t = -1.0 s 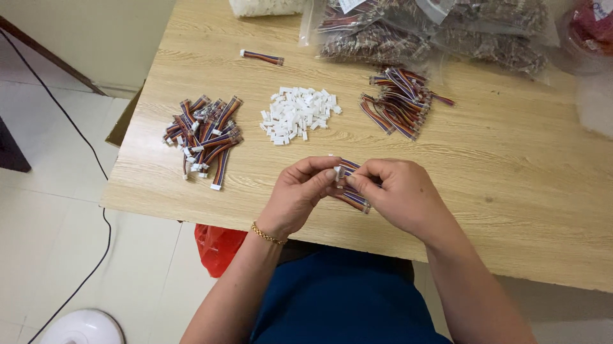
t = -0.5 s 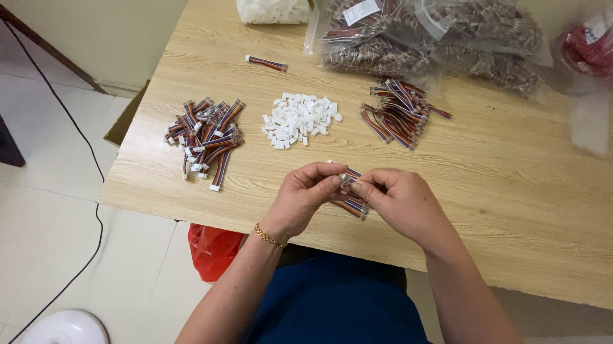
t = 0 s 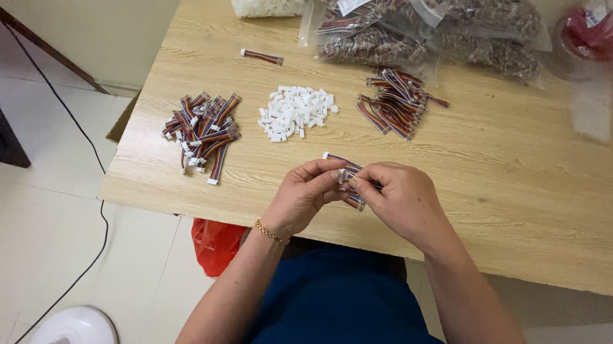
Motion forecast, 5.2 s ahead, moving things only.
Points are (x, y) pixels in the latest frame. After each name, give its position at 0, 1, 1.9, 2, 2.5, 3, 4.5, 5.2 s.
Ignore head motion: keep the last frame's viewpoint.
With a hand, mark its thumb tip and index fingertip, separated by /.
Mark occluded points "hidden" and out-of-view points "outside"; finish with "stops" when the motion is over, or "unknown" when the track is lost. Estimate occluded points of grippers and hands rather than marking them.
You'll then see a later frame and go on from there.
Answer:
short multicolored ribbon cable with white connector: (346, 179) (349, 191) (347, 193) (346, 194) (344, 191) (343, 191) (346, 191) (347, 188)
left hand: (338, 174)/(345, 164) (341, 186)/(347, 177) (337, 189)/(343, 180) (338, 190)/(342, 181) (337, 189)/(342, 180) (335, 189)/(340, 178) (340, 189)/(344, 180) (340, 186)/(343, 177)
right hand: (356, 180)/(357, 188) (358, 194)/(359, 201) (356, 196)/(357, 202) (356, 197)/(357, 204) (352, 193)/(354, 198) stops

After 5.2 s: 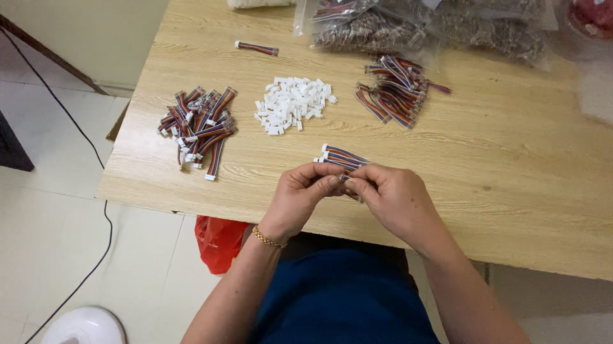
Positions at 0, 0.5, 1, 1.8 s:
right hand: (351, 181)/(350, 187) (350, 183)/(354, 191) (353, 184)/(352, 187) (349, 180)/(360, 194)

